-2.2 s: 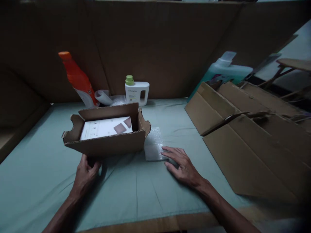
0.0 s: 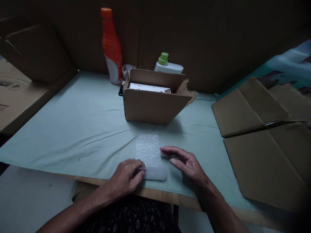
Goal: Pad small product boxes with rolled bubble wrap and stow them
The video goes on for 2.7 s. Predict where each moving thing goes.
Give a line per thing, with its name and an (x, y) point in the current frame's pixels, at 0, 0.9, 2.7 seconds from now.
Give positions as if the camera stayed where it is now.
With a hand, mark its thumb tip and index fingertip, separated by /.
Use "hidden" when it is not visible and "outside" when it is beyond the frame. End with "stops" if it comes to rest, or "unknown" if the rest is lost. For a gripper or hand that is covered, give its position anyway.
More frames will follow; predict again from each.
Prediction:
short bubble wrap piece: (150, 157) (145, 152) hidden
left hand: (141, 171)/(143, 173) (139, 158)/(141, 148) (145, 139)/(151, 135)
right hand: (170, 157)/(163, 149) (157, 165)/(153, 157) unknown

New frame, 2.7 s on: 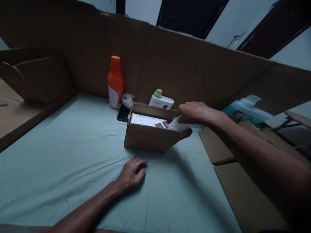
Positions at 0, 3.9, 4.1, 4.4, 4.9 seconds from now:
cardboard box holding a red-and-white packet: (36, 76) (28, 70) (29, 80) (68, 132) (108, 152)
left hand: (143, 170)/(148, 165) (25, 64)/(22, 64) (18, 79)/(19, 80) (23, 145)/(27, 145) unknown

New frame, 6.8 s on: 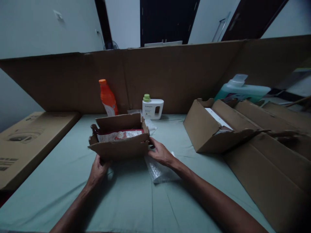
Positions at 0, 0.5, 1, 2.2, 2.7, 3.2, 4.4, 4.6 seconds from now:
cardboard box holding a red-and-white packet: (121, 139) (145, 125) (142, 125) stops
long bubble wrap strip: (163, 170) (163, 170) (163, 170) (143, 190) (149, 185) (141, 205) (137, 210) (135, 214)
left hand: (112, 159)/(108, 151) (132, 140)/(129, 129) (139, 161)/(136, 146) (135, 209)/(138, 210) (136, 220)/(140, 219) (146, 217)/(153, 206) (135, 199)/(142, 191) (136, 199)/(142, 191)
right hand: (146, 150)/(141, 138) (160, 135)/(159, 128) (171, 154)/(170, 146) (149, 181)/(144, 177) (168, 155)/(168, 148) (147, 155)/(144, 153) outside outside

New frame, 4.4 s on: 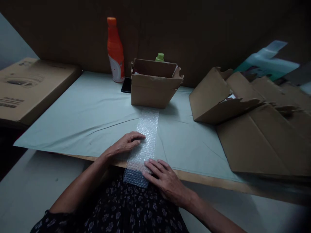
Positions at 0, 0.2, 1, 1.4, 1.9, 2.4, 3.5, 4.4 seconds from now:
cardboard box holding a red-and-white packet: (155, 85) (155, 85) (155, 85) (155, 85) (155, 85) (155, 85) (155, 85) (151, 109)
long bubble wrap strip: (143, 146) (143, 147) (148, 130) (144, 129) (142, 129) (146, 134) (159, 135) hidden
left hand: (141, 142)/(146, 138) (141, 141)/(146, 138) (139, 139)/(140, 126) (141, 150)/(143, 138) (138, 143)/(139, 132) (139, 139)/(139, 130) (147, 97)/(149, 84) (130, 119)/(139, 116)
right hand: (155, 179)/(143, 172) (151, 177)/(140, 172) (151, 152)/(150, 141) (151, 148)/(145, 145) (149, 147)/(145, 141) (148, 147)/(146, 139) (163, 135)/(160, 135) unknown

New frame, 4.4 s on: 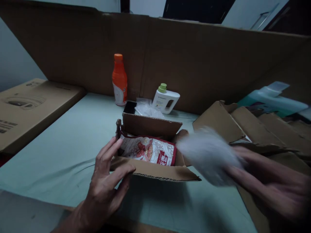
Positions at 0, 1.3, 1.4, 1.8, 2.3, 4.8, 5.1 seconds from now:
cardboard box holding a red-and-white packet: (151, 152) (147, 131) (158, 136) (273, 222) (261, 200) stops
long bubble wrap strip: hidden (146, 134) (156, 140) hidden hidden hidden hidden
flat bubble wrap sheet: (146, 109) (146, 109) (146, 109) (146, 109) (146, 109) (149, 102) (147, 109)
left hand: (125, 169)/(136, 168) (127, 151)/(118, 135) (135, 155)/(128, 138) (206, 183)/(203, 161) (216, 209)/(217, 181) (146, 100)/(145, 100) (148, 111)/(146, 103)

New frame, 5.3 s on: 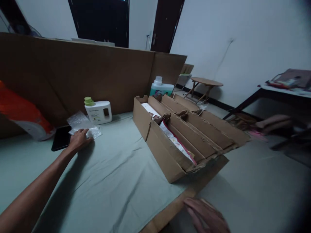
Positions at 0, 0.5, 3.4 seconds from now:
left hand: (92, 136)/(91, 130) (131, 189)/(138, 181) (122, 171)/(125, 161)

